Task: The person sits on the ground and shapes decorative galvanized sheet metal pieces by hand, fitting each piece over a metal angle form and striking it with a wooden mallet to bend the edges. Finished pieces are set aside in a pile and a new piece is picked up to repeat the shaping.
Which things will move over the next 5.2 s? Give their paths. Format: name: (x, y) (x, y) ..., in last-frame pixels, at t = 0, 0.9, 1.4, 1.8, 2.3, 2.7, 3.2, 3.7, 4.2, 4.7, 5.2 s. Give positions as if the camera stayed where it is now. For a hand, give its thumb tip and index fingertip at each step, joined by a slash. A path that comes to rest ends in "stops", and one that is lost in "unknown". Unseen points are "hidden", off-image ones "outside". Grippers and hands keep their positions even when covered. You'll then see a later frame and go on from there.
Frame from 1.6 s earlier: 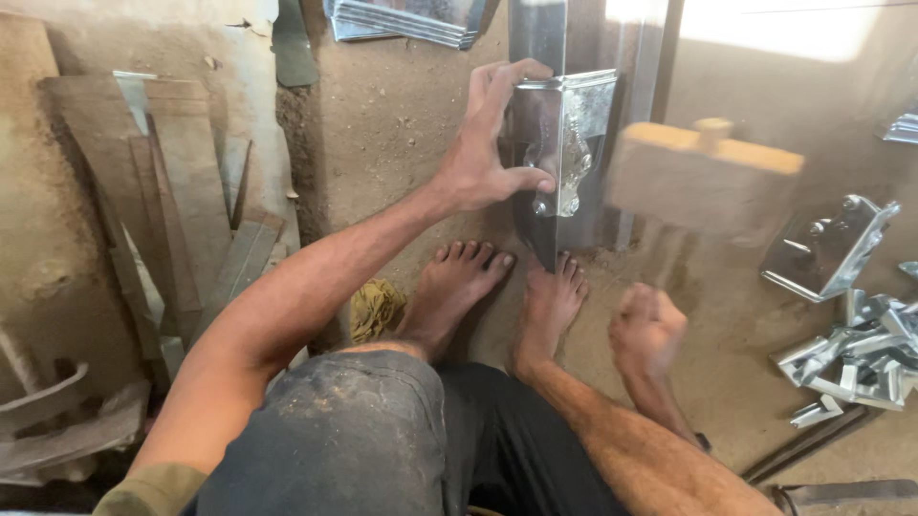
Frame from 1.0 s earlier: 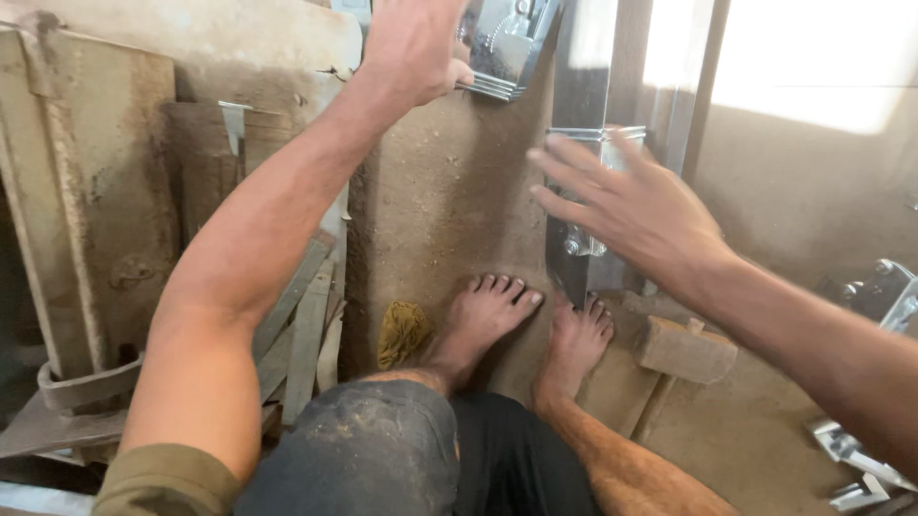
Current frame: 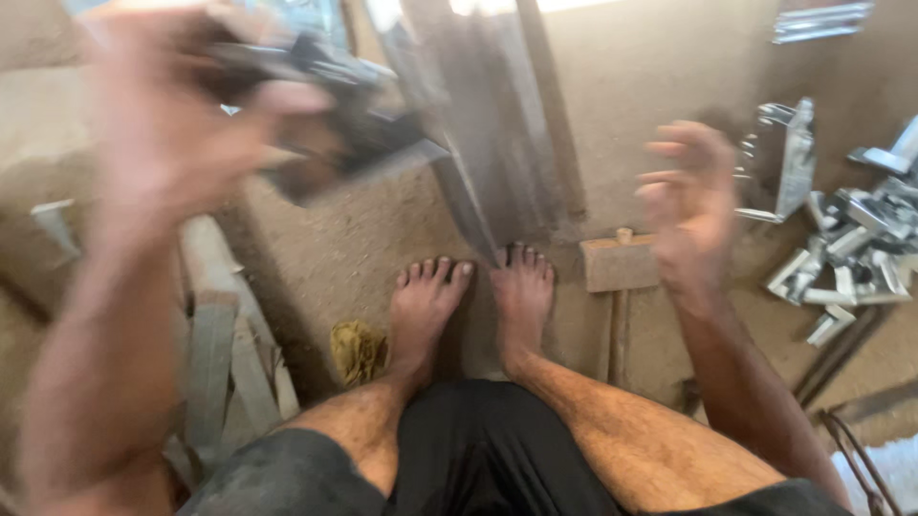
wooden mallet: (622, 267) (622, 267) (622, 267) (622, 267) (622, 267) (622, 267) (618, 268) (695, 140) (751, 91) (626, 21) (723, 105)
embossed sheet metal corner piece: (337, 122) (461, 138) (460, 135) (462, 143) (464, 141) (464, 143) (453, 136) (455, 140) (457, 140) (463, 134) (451, 134)
left hand: (319, 71)/(288, 42) (452, 191)/(416, 135) (460, 184)/(424, 134) (453, 95)/(366, 28) (477, 103)/(398, 28) (466, 76)/(398, 6) (481, 183)/(415, 67) (476, 181)/(416, 65) (478, 185)/(420, 66) (488, 176)/(410, 61) (479, 168)/(557, 124)
right hand: (650, 185)/(688, 130) (498, 174)/(502, 122) (442, 94)/(455, 25) (452, 90)/(445, 44) (445, 115)/(452, 43) (469, 95)/(476, 29) (528, 271)/(526, 254) (609, 247)/(600, 252) (633, 237)/(612, 242) (596, 171)/(593, 210) (662, 231)/(636, 257)

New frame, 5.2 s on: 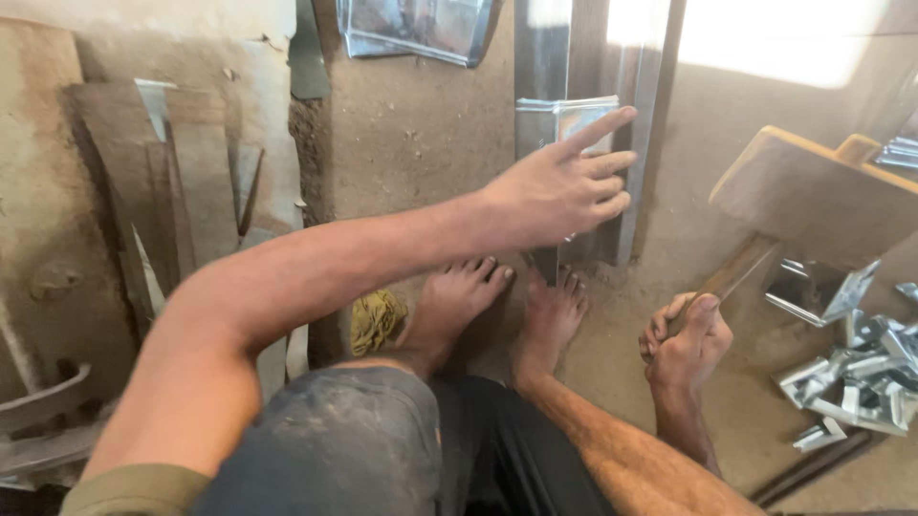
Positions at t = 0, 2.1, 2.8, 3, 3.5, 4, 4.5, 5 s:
wooden mallet: (815, 201) (653, 300) stops
embossed sheet metal corner piece: (571, 143) (559, 155) outside outside hidden hidden hidden hidden
embossed sheet metal corner piece: (419, 26) (440, 1) outside (546, 110) (566, 142) (562, 140) (559, 144) (576, 138)
left hand: (577, 184)/(685, 168) (427, 27)/outside outside (504, 82)/(481, 22) (530, 181)/(507, 118) (534, 180)/(520, 131) (539, 132)/(481, 47) (609, 112)/(560, 30)
right hand: (713, 299)/(673, 315) (614, 195)/(508, 162) outside (677, 182)/(712, 116) (590, 191)/(598, 162) (592, 114)/(669, 37) (550, 102)/(578, 50) (563, 102)/(590, 42)

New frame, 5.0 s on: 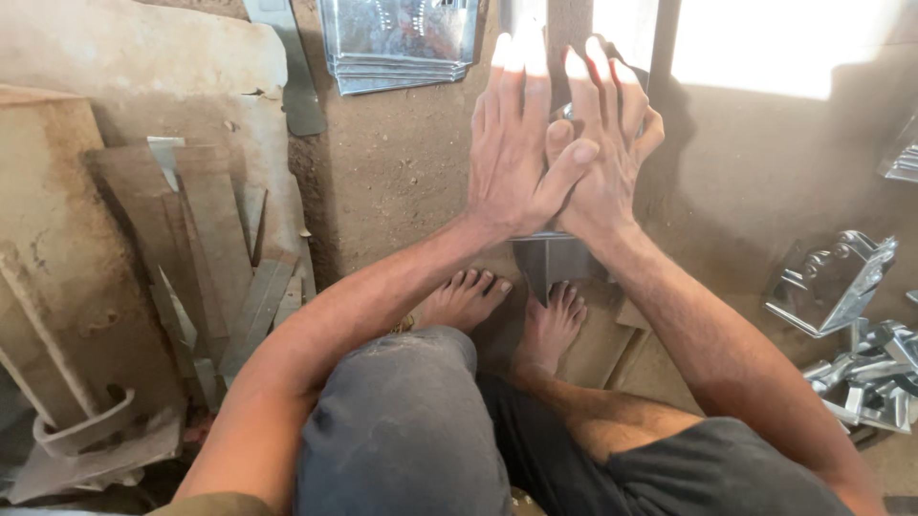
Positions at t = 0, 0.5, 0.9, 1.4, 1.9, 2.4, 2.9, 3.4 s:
wooden mallet: (631, 315) (631, 315) (660, 308) (776, 245) (846, 171) (742, 113) (814, 170) (757, 219)
embossed sheet metal corner piece: (556, 179) (555, 165) (555, 163) (550, 165) (549, 168) (552, 162) stops
left hand: (590, 151)/(543, 63) (572, 105)/(537, 25) (556, 221)/(537, 92) (553, 223)/(542, 101) (551, 220)/(539, 100) (553, 218)/(545, 100) (569, 184)/(498, 85) (545, 195)/(548, 99)
right hand: (551, 128)/(577, 66) (596, 141)/(643, 90) (593, 324)/(620, 314) (645, 305)/(636, 300) (694, 289)/(659, 291) (657, 255)/(647, 279) (700, 283)/(661, 297) (678, 316)/(651, 328)

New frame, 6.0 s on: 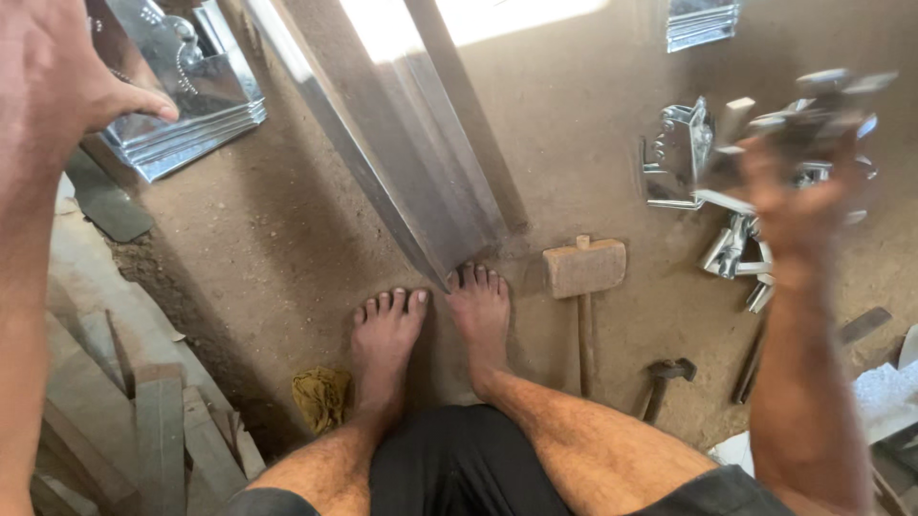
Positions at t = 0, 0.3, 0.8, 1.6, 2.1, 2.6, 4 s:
embossed sheet metal corner piece: (803, 136) outside hidden hidden hidden hidden hidden
embossed sheet metal corner piece: (165, 64) (154, 72) (381, 179) (374, 174) (373, 173) (365, 156) (364, 151)
left hand: (207, 84)/outside (128, 45)/(99, 28) (337, 166)/(260, 106) (383, 225)/(326, 159) (376, 230)/(305, 153) (374, 206)/(331, 158) (387, 101)/(312, 56)
right hand: (735, 154)/(789, 117) (645, 172)/(735, 121) (433, 182)/(427, 142) (418, 206)/(419, 111) (423, 203)/(427, 102) (414, 185)/(416, 140) (361, 103)/(347, 58)

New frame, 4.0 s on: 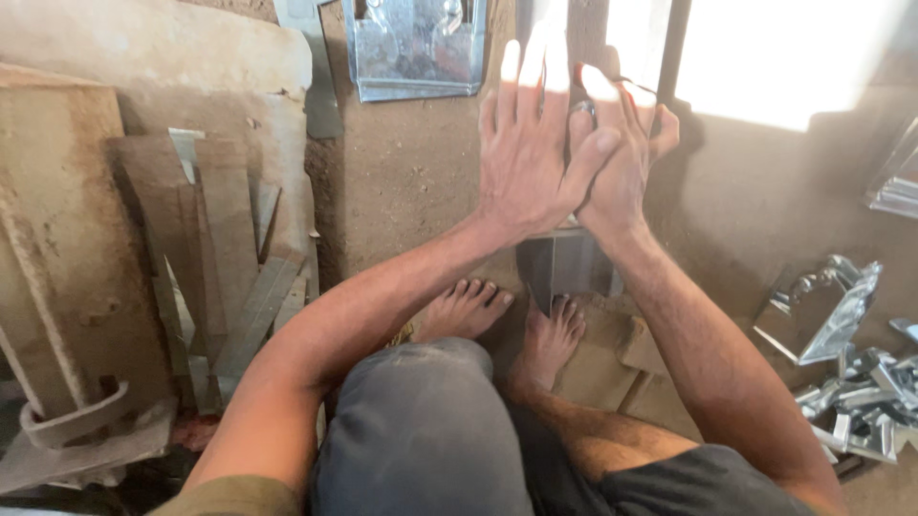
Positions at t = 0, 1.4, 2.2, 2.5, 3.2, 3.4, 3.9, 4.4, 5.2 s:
wooden mallet: (645, 351) (753, 285) (863, 278) (859, 239) (798, 203) (809, 232) (826, 309) (773, 163) (775, 268)
left hand: (607, 138)/(561, 66) (562, 219)/(547, 99) (560, 217)/(549, 96) (561, 217)/(549, 97) (573, 205)/(559, 92) (581, 213)/(647, 209) (562, 219)/(549, 116) (559, 218)/(554, 105) (559, 213)/(546, 110)
right hand: (574, 122)/(584, 79) (654, 367)/(664, 363) (694, 286)/(664, 297) (663, 280)/(655, 285) (697, 301)/(664, 315) (699, 316)/(667, 328) (678, 320)/(660, 322) (671, 288)/(658, 300) (643, 320)/(646, 334)

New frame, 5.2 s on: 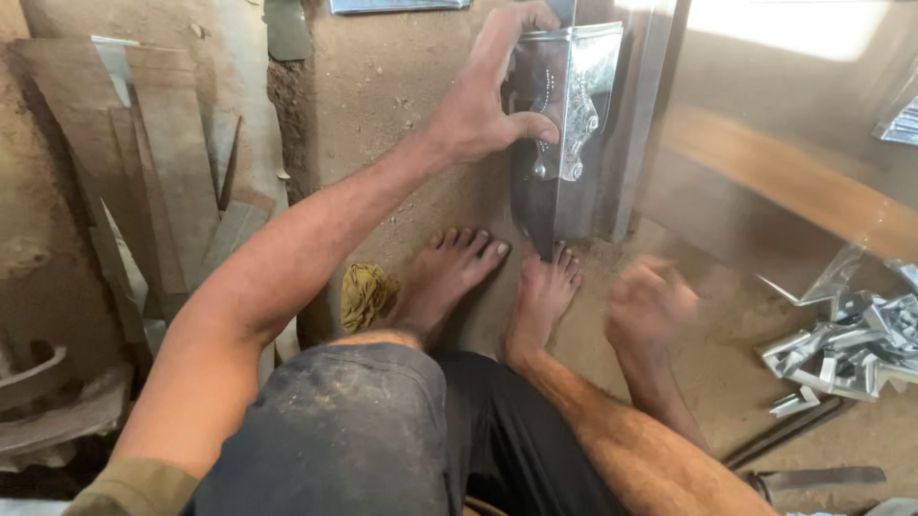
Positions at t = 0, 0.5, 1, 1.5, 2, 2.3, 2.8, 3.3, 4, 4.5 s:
wooden mallet: (789, 201) (647, 272) stops
embossed sheet metal corner piece: (565, 97) (556, 97) (583, 75) outside hidden hidden hidden hidden hidden hidden
embossed sheet metal corner piece: (399, 6) (399, 6) outside outside (585, 102) (577, 103) (569, 105) (572, 109) (590, 51) (579, 89)
left hand: (561, 146)/(548, 22) outside outside outside (530, 65)/outside (529, 141)/(514, 84) (531, 143)/(514, 88) (553, 70)/outside (604, 48)/outside (598, 38)/outside
right hand: (646, 265)/(647, 281) (635, 334)/(654, 324) (603, 99)/(565, 57) outside (588, 150)/(594, 119) (594, 154)/(607, 116) (603, 96)/(675, 15) (563, 45)/outside (573, 52)/outside (601, 40)/outside

